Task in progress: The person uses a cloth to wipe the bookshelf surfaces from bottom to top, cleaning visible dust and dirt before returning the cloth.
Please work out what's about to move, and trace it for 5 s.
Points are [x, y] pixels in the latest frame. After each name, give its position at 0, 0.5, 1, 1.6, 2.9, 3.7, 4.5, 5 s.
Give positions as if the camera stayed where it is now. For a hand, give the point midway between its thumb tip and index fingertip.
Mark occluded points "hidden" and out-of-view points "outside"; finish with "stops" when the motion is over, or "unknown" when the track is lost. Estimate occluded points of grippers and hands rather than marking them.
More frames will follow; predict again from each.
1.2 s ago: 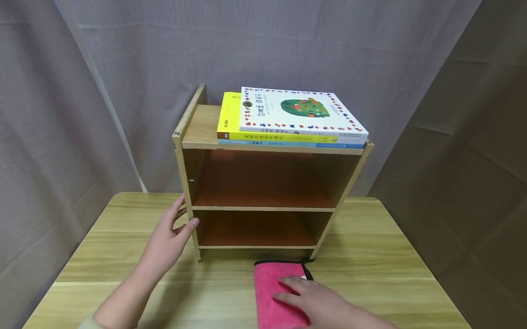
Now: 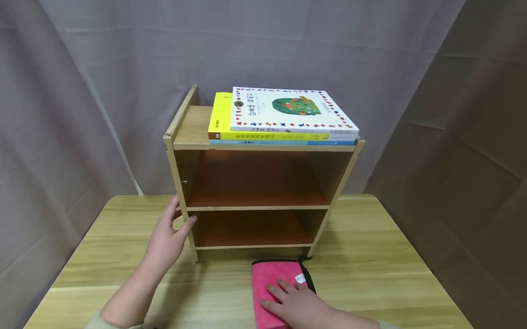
pink cloth with black trim: [281, 294] [279, 290] [275, 281] [277, 286] [281, 281] [287, 274] [290, 273] [284, 271]
right hand: [273, 314] [283, 302] [284, 293] [287, 293] [291, 285] [298, 279] [301, 274] [298, 271]

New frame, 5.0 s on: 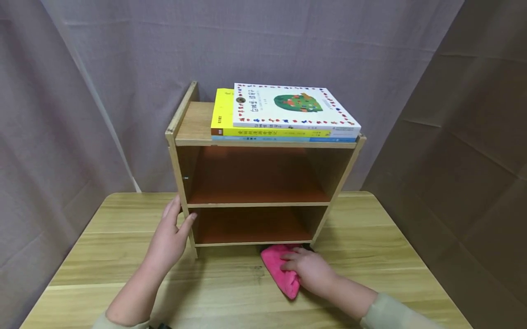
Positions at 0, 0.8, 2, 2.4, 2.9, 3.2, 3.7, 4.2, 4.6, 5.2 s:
pink cloth with black trim: [283, 267] [279, 264] [268, 264] [262, 264] [255, 265] [251, 265] [243, 265] [237, 265] [232, 263] [225, 264]
right hand: [297, 267] [293, 262] [282, 260] [276, 261] [269, 262] [265, 263] [257, 263] [252, 260] [248, 259] [245, 259]

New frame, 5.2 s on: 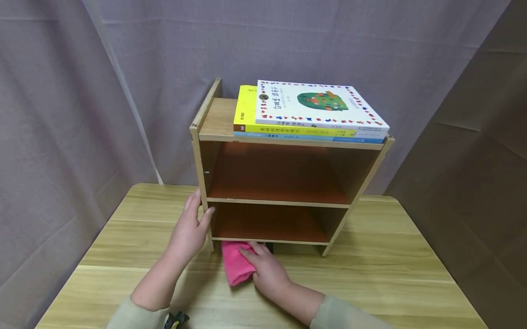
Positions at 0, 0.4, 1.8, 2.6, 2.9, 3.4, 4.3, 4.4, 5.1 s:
pink cloth with black trim: [240, 260] [237, 254] [225, 250] [224, 258] [224, 258] [225, 259] [236, 264] [238, 264] [257, 269]
right hand: [259, 257] [253, 250] [230, 247] [239, 259] [239, 261] [234, 258] [244, 264] [247, 265] [268, 271]

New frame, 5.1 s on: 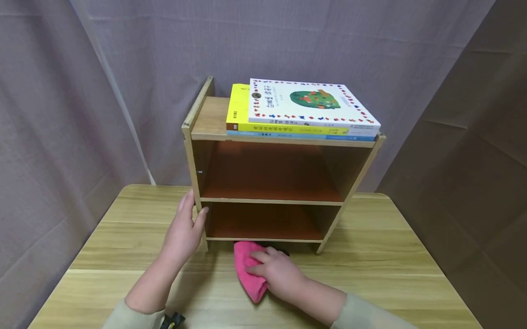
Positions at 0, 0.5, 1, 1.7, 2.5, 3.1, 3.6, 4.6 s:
pink cloth with black trim: [252, 268] [268, 273] [287, 272] [320, 273] [345, 269] [349, 250] [344, 248] [330, 257]
right hand: [263, 270] [281, 275] [300, 274] [333, 274] [361, 274] [364, 259] [353, 242] [335, 252]

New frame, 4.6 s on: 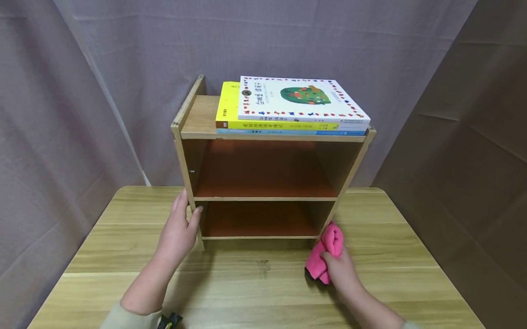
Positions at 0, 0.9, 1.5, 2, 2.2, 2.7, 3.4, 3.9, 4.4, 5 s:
pink cloth with black trim: [325, 253] [322, 255] [321, 255] [320, 254] [318, 254] [311, 249] [297, 243] [296, 242] [295, 241] [292, 240]
right hand: [331, 248] [329, 248] [329, 252] [325, 249] [322, 245] [316, 251] [302, 252] [302, 251] [298, 250] [286, 252]

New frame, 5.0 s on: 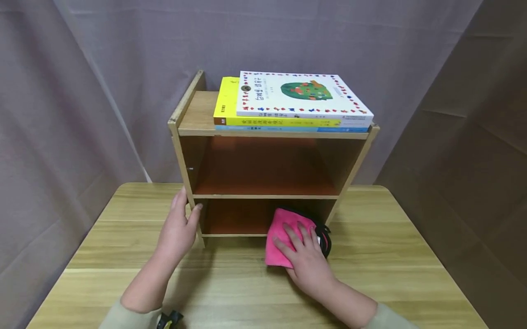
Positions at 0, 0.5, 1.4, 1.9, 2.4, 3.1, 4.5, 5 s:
pink cloth with black trim: [292, 239] [293, 239] [282, 240] [276, 240] [267, 240] [256, 239] [230, 239] [229, 239]
right hand: [286, 250] [289, 250] [279, 249] [273, 249] [262, 249] [249, 250] [225, 250] [224, 250]

